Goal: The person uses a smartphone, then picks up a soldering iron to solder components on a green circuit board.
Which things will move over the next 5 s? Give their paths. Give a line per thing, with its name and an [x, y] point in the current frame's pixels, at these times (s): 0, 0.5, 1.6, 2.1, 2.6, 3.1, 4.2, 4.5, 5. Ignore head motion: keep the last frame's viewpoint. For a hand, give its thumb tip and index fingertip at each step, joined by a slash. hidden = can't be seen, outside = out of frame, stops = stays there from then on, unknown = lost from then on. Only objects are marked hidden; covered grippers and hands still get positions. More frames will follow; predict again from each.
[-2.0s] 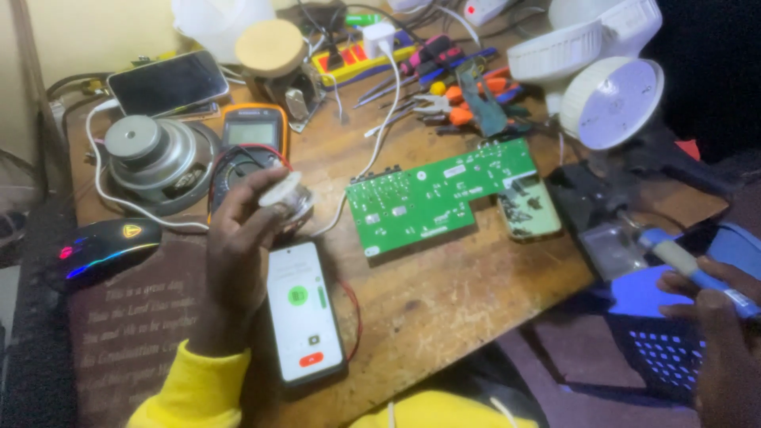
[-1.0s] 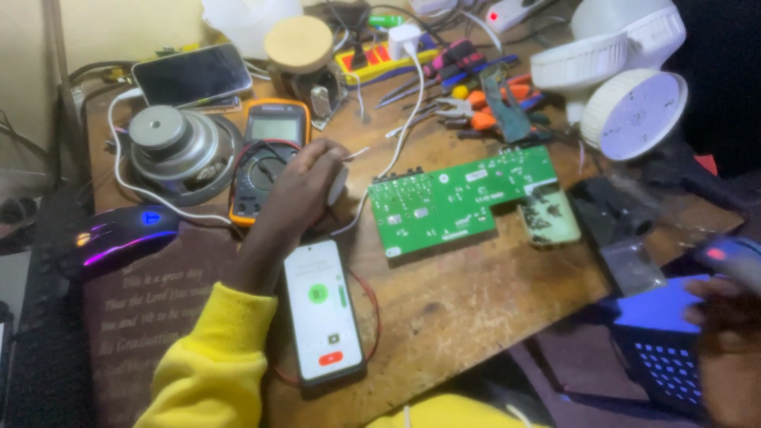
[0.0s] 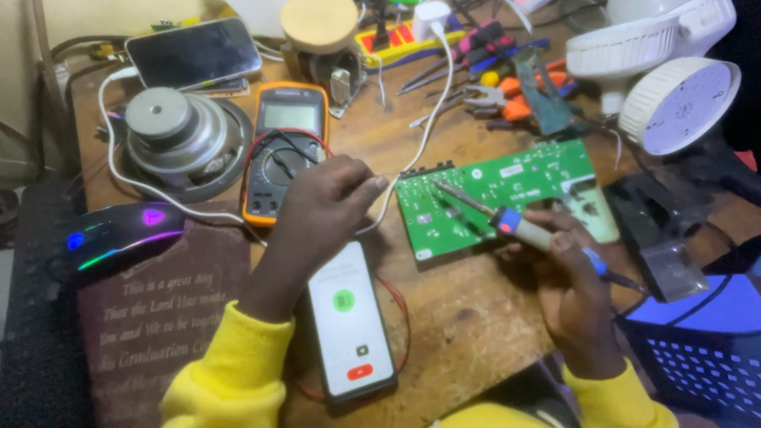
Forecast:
blue and grey soldering iron: [530, 233] [520, 241] [512, 245] stops
left hand: [386, 181]/[364, 204] [383, 190]/[383, 193] [404, 197]/[399, 202] [389, 186]/[392, 190] [393, 189]/[400, 189] stops
right hand: [558, 240]/[533, 218] [545, 244]/[520, 227] [536, 249]/[511, 232] [533, 250]/[513, 232] [532, 248]/[512, 232] [529, 250]/[510, 232] [533, 250]/[512, 232] [533, 249]/[512, 233] [539, 247]/[516, 231]

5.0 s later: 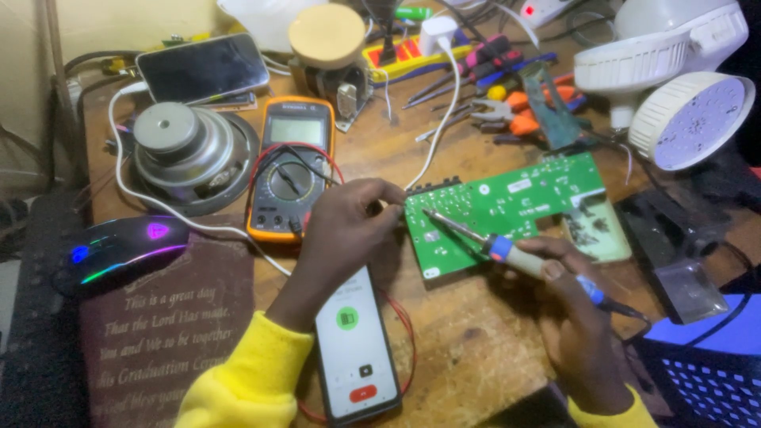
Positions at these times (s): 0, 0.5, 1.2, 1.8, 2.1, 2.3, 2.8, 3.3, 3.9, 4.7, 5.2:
right hand: [549, 266]/[525, 248] [547, 264]/[524, 250] [548, 262]/[522, 246] [547, 264]/[525, 248] [545, 266]/[524, 249] [542, 268]/[522, 252] [537, 273]/[519, 254] [533, 276]/[519, 258] stops

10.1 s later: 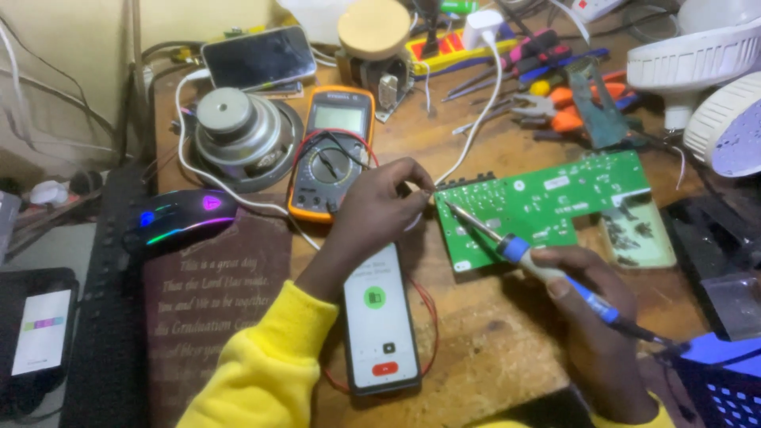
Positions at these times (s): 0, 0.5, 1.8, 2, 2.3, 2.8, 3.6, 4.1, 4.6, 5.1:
left hand: [423, 192]/[428, 192] [422, 196]/[418, 196] [410, 198]/[424, 195] [425, 200]/[416, 200] [422, 205]/[418, 207] [418, 208]/[424, 211] [421, 208]/[427, 208] [423, 200]/[427, 203] [426, 207]/[427, 207] [432, 208]/[430, 210]

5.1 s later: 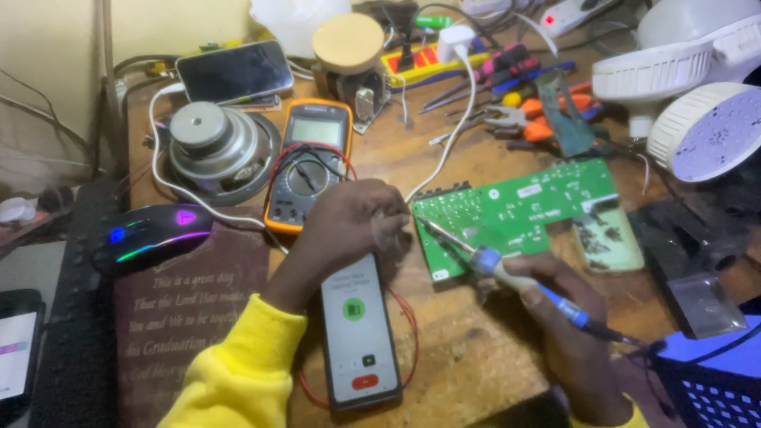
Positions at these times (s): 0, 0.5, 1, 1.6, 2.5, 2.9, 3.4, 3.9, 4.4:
blue and grey soldering iron: [509, 275] [518, 274] [528, 275] [524, 276] [516, 277] [522, 276] [515, 278] stops
right hand: [523, 288]/[511, 270] [535, 287]/[520, 265] [548, 282]/[534, 263] [546, 282]/[531, 264] [532, 287]/[519, 270] [541, 285]/[527, 268] [531, 286]/[516, 271] [542, 285]/[527, 269] [536, 287]/[522, 274]

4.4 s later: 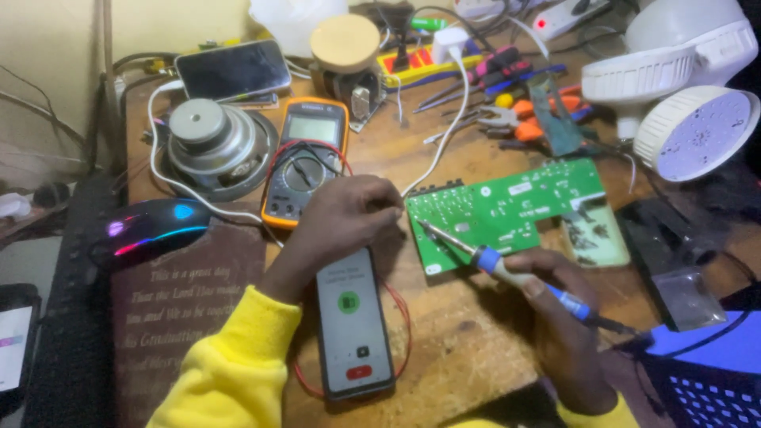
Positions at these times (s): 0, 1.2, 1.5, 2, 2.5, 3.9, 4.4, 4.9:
blue and grey soldering iron: [510, 273] [513, 272] [505, 273] [506, 277] [542, 309] [563, 279] [559, 273] [557, 271]
left hand: [399, 211]/[400, 213] [399, 213]/[401, 214] [401, 212]/[401, 214] [400, 213]/[401, 212] [399, 211]/[400, 214] [413, 223]/[411, 221] [404, 215]/[404, 214] [405, 216]/[406, 213]
right hand: [527, 279]/[513, 267] [531, 277]/[518, 260] [523, 280]/[509, 266] [522, 280]/[507, 267] [570, 311]/[547, 298] [585, 266]/[560, 263] [586, 263]/[555, 257] [585, 261]/[553, 255]

